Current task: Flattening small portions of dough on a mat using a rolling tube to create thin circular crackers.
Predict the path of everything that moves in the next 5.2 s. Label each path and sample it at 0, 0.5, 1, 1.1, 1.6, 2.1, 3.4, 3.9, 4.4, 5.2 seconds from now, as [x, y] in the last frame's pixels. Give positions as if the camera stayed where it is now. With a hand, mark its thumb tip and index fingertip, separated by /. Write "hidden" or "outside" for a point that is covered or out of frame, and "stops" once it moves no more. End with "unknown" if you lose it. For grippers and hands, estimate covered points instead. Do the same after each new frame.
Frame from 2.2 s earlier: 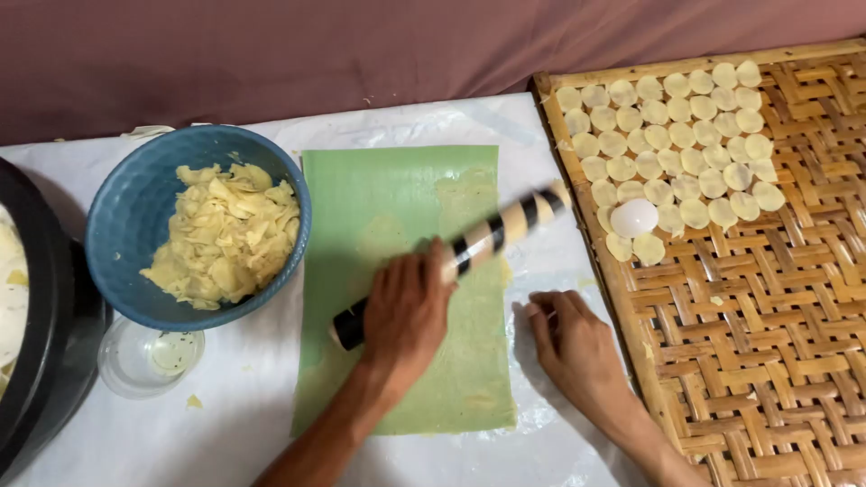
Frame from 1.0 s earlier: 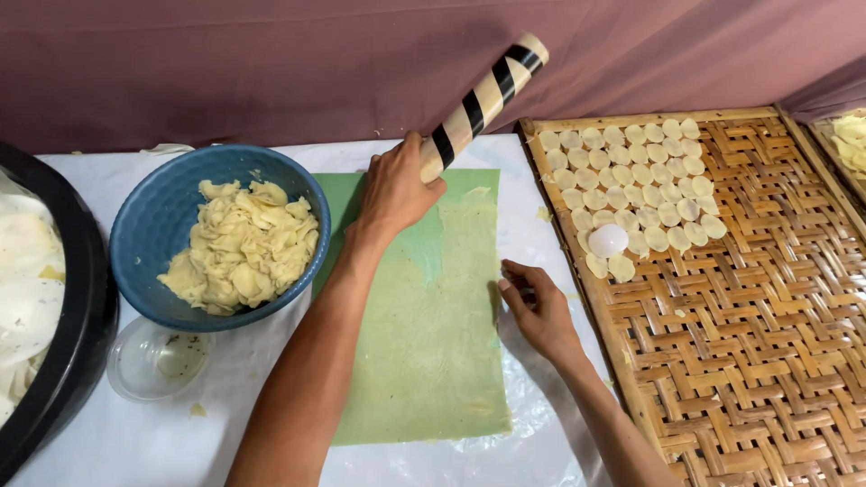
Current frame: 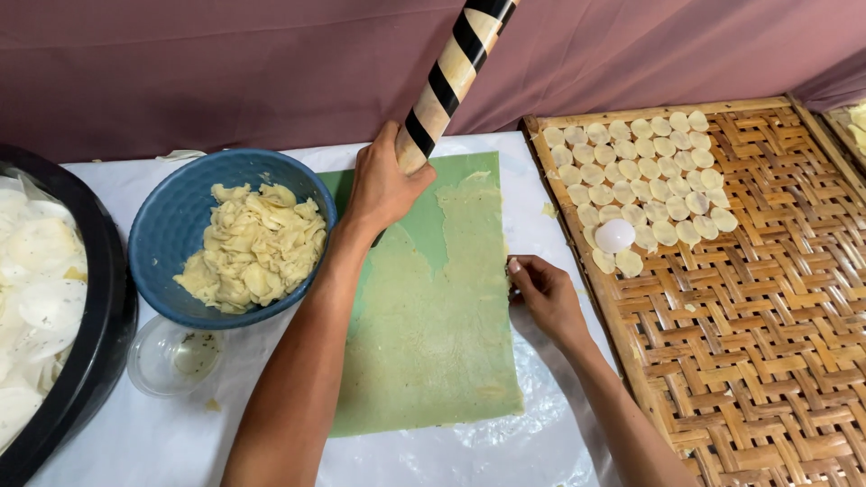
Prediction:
black-striped rolling tube: [430, 116] [430, 112] [427, 110] [428, 107] [432, 111] [445, 137] [455, 344] [454, 349] [448, 333] [448, 331]
left hand: [426, 168]/[408, 148] [425, 167]/[406, 148] [427, 166]/[406, 148] [424, 168]/[406, 150] [426, 169]/[408, 151] [426, 187]/[413, 158] [461, 363]/[465, 318] [480, 386]/[461, 326] [459, 351]/[452, 322] [474, 325]/[444, 278]
right hand: [511, 267]/[505, 264] [503, 287]/[502, 280] [519, 256]/[517, 254] [517, 246]/[515, 241] [513, 244]/[510, 241] [511, 317]/[510, 311] [506, 296]/[509, 264] [501, 326]/[504, 272] [507, 291]/[513, 244] [502, 301]/[506, 253]

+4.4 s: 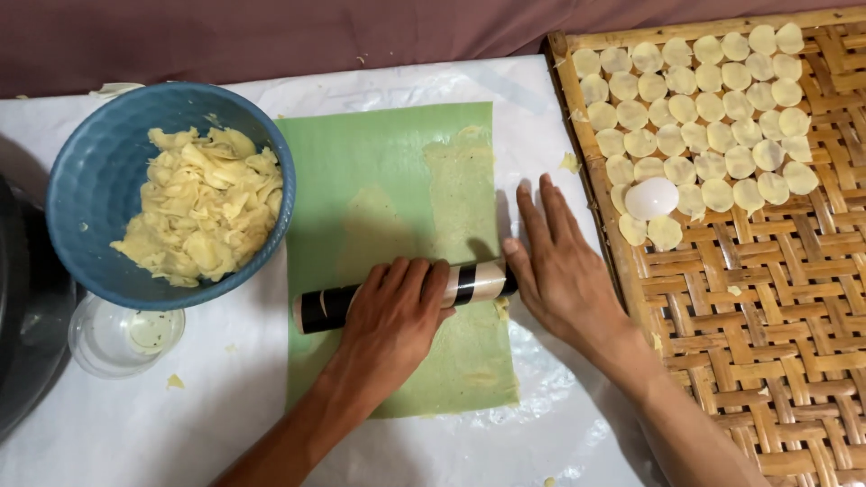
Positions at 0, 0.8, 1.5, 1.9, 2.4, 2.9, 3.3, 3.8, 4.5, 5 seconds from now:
black-striped rolling tube: [436, 288] [435, 287] [443, 352] [434, 291] [429, 310] [443, 303] [441, 268] [445, 331] [385, 264] [377, 270]
left hand: [449, 305]/[441, 275] [466, 281]/[435, 223] [445, 396]/[441, 347] [457, 267]/[421, 206] [466, 318]/[428, 249] [477, 281]/[441, 214] [474, 218]/[434, 157] [475, 367]/[444, 292] [387, 289]/[361, 250] [382, 289]/[355, 253]
right hand: [507, 245]/[524, 184] [501, 257]/[514, 195] [522, 388]/[530, 339] [497, 263]/[502, 208] [493, 324]/[516, 254] [505, 295]/[525, 228] [498, 234]/[525, 179] [509, 369]/[532, 299] [515, 313]/[512, 312] [539, 296]/[525, 295]

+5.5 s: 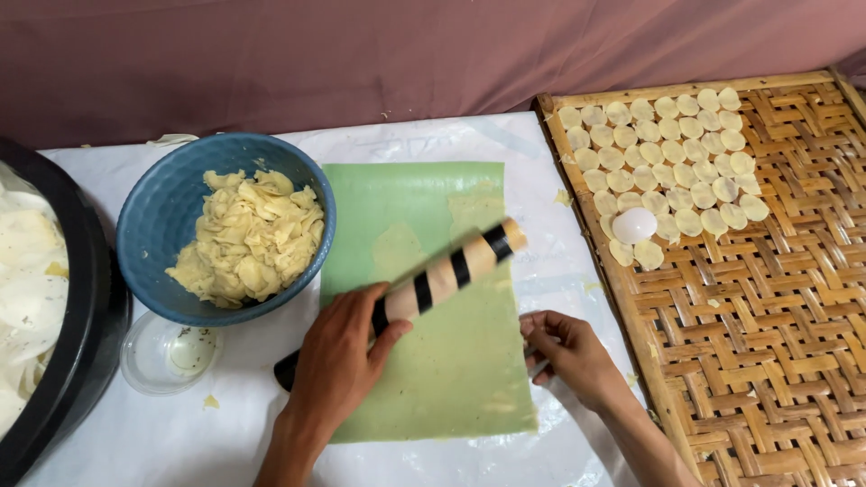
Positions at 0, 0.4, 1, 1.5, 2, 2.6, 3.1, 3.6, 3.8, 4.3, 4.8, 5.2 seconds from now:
black-striped rolling tube: [403, 300] [432, 315] [429, 283] [442, 336] [437, 334] [442, 359] [446, 320] [452, 324] [449, 295] [449, 286] stops
left hand: [408, 323]/[387, 290] [444, 337]/[430, 296] [451, 292]/[418, 242] [459, 396]/[449, 338] [439, 383]/[438, 336] [396, 382]/[421, 352] [431, 317]/[402, 266] [444, 328]/[417, 272] [432, 268]/[393, 222] [419, 307]/[404, 277] [423, 293]/[402, 262] [421, 308]/[404, 267]
right hand: [524, 328]/[520, 335] [544, 297]/[543, 286] [493, 198]/[493, 198] [443, 284]/[441, 278] [439, 300]/[448, 318] [414, 178]/[378, 167] [473, 342]/[467, 287] [472, 332]/[476, 276] [463, 261]/[473, 215] [283, 281]/[317, 243] [314, 214]/[290, 194] [336, 227]/[320, 222]

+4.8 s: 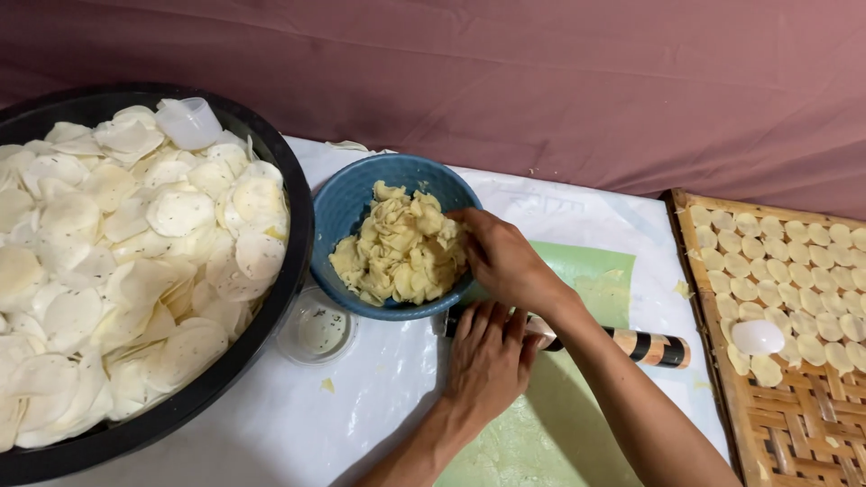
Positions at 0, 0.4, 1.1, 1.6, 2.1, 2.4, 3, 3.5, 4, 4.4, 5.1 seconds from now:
black-striped rolling tube: [566, 337] [564, 339] [561, 339] [561, 336] [562, 338] [562, 337] [550, 334] [558, 389] [559, 427] [549, 426] [556, 427]
small lump of dough: hidden hidden hidden hidden hidden [438, 235] [609, 267] [606, 294] [603, 319] [596, 336] [565, 352]
left hand: [537, 338]/[521, 303] [524, 351]/[520, 308] [525, 348]/[513, 321] [513, 358]/[512, 317] [510, 350]/[512, 319] [524, 343]/[515, 315] [543, 346]/[525, 312] [530, 402]/[540, 399] [537, 435]/[533, 433] [521, 434]/[532, 425] [524, 444]/[534, 427]
right hand: [466, 240]/[446, 217] [468, 256]/[454, 247] [452, 265]/[445, 252] [444, 258]/[438, 257] [446, 257]/[441, 270] [424, 225]/[445, 264] [615, 222]/[572, 249] [668, 270]/[671, 316] [583, 330]/[593, 349] [582, 349]/[575, 302] [585, 366]/[556, 335]

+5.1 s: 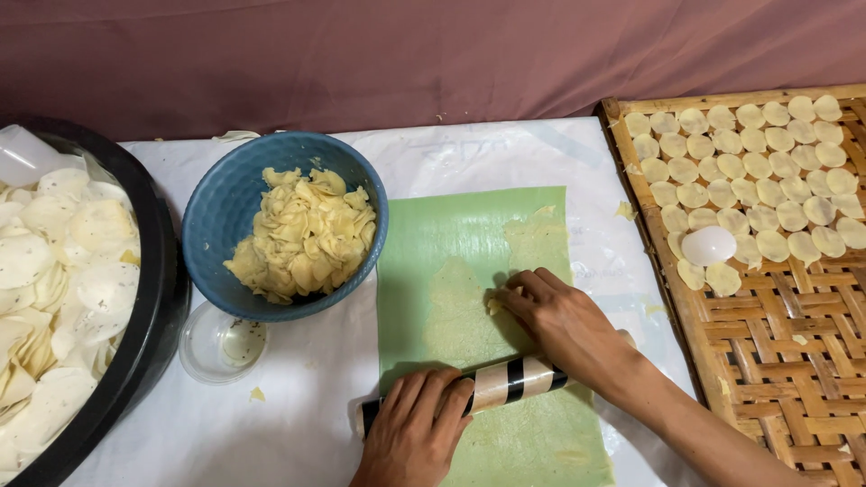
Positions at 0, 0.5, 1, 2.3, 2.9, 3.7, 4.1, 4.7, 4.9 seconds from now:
black-striped rolling tube: [494, 384] [498, 384] [486, 387] [499, 349] [501, 375] [495, 321] [501, 327] [505, 340] [506, 345]
left hand: [465, 406]/[468, 389] [478, 402]/[473, 373] [473, 411]/[476, 362] [510, 375]/[473, 302] [497, 399]/[476, 352] [496, 333]/[462, 284] [496, 363]/[474, 312] [501, 350]/[493, 328] [511, 380]/[494, 332]
right hand: [533, 314]/[496, 288] [537, 351]/[521, 328] [473, 214]/[467, 197] [529, 301]/[520, 249] [553, 348]/[554, 280] [525, 264]/[522, 209] [536, 298]/[541, 242] [543, 306]/[550, 244] [549, 317]/[553, 257]

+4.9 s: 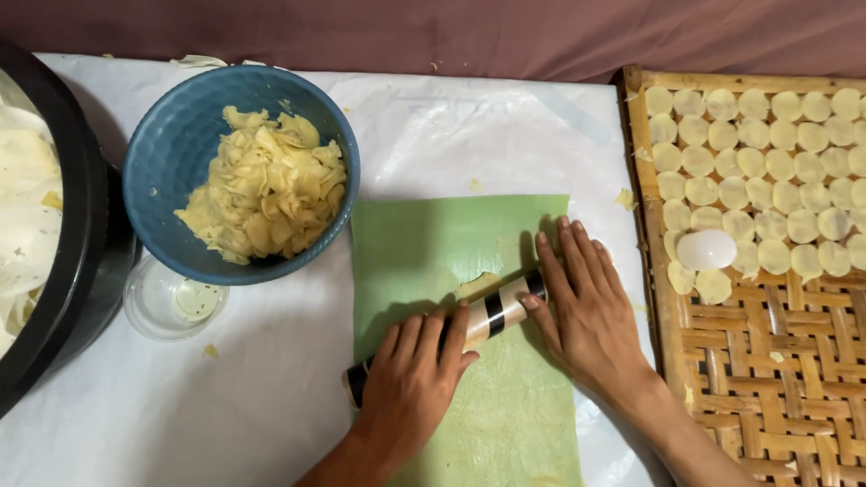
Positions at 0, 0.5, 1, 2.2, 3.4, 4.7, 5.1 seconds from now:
black-striped rolling tube: [474, 322] [479, 322] [485, 342] [475, 327] [462, 265] [489, 321] [489, 276]
left hand: [474, 356]/[462, 306] [451, 356]/[469, 314] [479, 394]/[472, 334] [486, 345]/[447, 272] [473, 253]/[440, 192] [464, 342]/[456, 296] [479, 243]/[452, 186]
right hand: [523, 299]/[540, 235] [525, 317]/[546, 255] [540, 341]/[555, 279] [517, 305]/[538, 245] [487, 232]/[498, 176] [538, 350]/[532, 301] [509, 247]/[514, 192]

